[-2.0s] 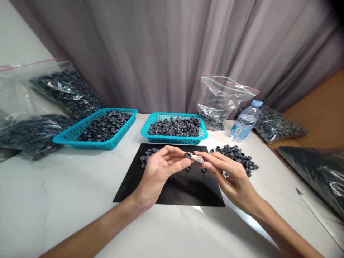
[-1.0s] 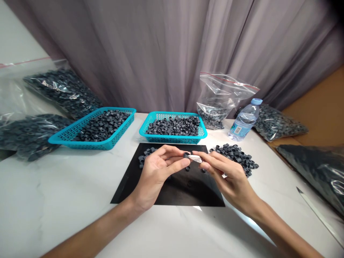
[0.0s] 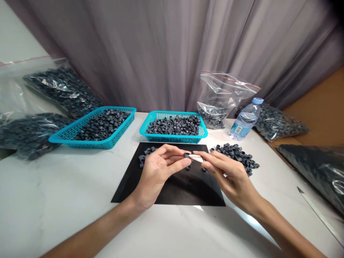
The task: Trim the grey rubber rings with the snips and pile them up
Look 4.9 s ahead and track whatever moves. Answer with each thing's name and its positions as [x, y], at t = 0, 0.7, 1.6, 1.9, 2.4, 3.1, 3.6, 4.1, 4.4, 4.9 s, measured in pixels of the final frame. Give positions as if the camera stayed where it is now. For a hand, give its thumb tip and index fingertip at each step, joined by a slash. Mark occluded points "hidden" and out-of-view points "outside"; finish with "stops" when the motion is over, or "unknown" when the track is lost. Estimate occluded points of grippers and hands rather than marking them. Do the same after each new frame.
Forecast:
pink-handled thread snips: [200, 159] [201, 159] [206, 152] [206, 155] [206, 158] [212, 164] stops
grey rubber ring: [187, 156] [187, 156] [190, 157] [190, 158] [190, 157] [193, 165] hidden hidden hidden hidden
grey rubber ring: [190, 183] [190, 183] [190, 183] [190, 183] [190, 183] [190, 183] [190, 183] [191, 183] [192, 177] [195, 162]
left hand: [191, 160]/[182, 155] [191, 161]/[181, 155] [192, 162]/[185, 158] [193, 162]/[184, 159] [190, 158]/[187, 159] [194, 164]/[192, 168] [199, 186]/[195, 176] [195, 188]/[192, 184] [195, 178]/[194, 180] [195, 166]/[194, 160]
right hand: [206, 166]/[194, 153] [208, 165]/[195, 153] [208, 155]/[203, 154] [206, 157]/[202, 152] [205, 159]/[204, 159] [200, 162]/[194, 156] [221, 148]/[218, 148] [234, 147]/[229, 147] [206, 161]/[198, 157] [200, 167]/[196, 159]

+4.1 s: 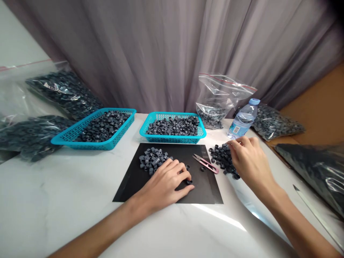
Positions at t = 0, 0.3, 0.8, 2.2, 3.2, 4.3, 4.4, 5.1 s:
grey rubber ring: [189, 182] [190, 176] [192, 162] hidden hidden hidden hidden hidden
grey rubber ring: [203, 169] [203, 169] hidden hidden hidden [194, 167] [193, 166] hidden
grey rubber ring: [188, 167] [188, 167] [188, 167] [188, 167] hidden hidden hidden [187, 174]
left hand: [193, 187]/[191, 183] [194, 178]/[193, 179] [193, 166]/[192, 160] [188, 163]/[189, 160] [188, 177]/[188, 162] [192, 170]/[192, 167] [192, 170]/[192, 169] [186, 177]/[187, 175]
right hand: [231, 147]/[227, 147] [204, 161]/[196, 158] [198, 166]/[194, 159] [201, 169]/[200, 164] [194, 167]/[193, 167] [198, 171]/[195, 164] [198, 172]/[195, 166] [206, 169]/[204, 165]

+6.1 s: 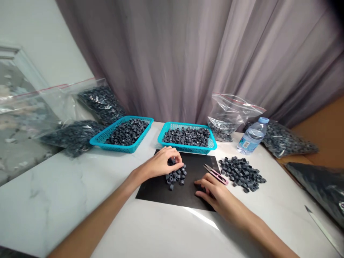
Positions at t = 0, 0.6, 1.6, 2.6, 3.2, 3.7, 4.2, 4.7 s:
left hand: [184, 164]/[180, 166] [179, 187]/[177, 181] [182, 169]/[184, 169] [185, 171]/[184, 175] [187, 170]/[186, 174] [188, 166]/[189, 164] [186, 160]/[187, 161] [183, 156]/[184, 156]
right hand: [198, 191]/[194, 187] [234, 94]/[231, 97] [223, 104]/[227, 108] [225, 108]/[227, 108] [227, 105]/[233, 99] [190, 173]/[186, 170] [168, 199]/[163, 196] [171, 199]/[164, 194]

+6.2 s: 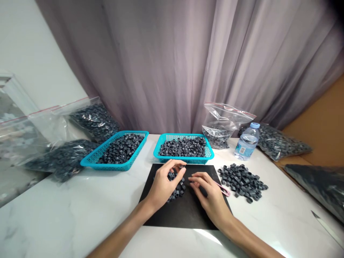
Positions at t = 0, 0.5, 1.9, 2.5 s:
left hand: [184, 169]/[186, 167] [183, 168]/[185, 167] [197, 178]/[198, 173] [198, 183]/[198, 179]
right hand: [193, 183]/[188, 181] [194, 184]/[190, 183] [208, 178]/[203, 172] [201, 183]/[197, 176]

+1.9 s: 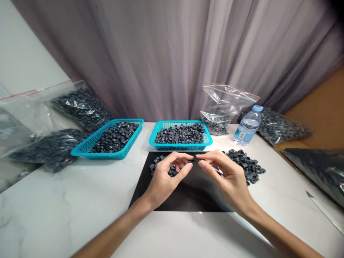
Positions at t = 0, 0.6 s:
right hand: [203, 164]/[198, 158] [196, 170]/[192, 163]

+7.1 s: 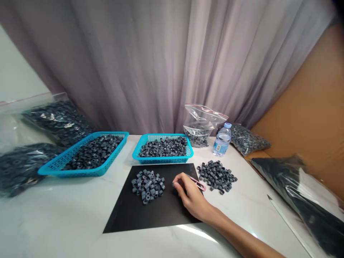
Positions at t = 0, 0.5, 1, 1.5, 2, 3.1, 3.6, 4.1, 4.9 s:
right hand: [175, 184]/[173, 186] [174, 186]/[173, 188] [175, 186]/[174, 188] [177, 184]/[176, 186] [177, 185]/[176, 187] [182, 183]/[180, 182] [176, 205]/[165, 203] [190, 181]/[187, 180] [180, 184]/[179, 185]

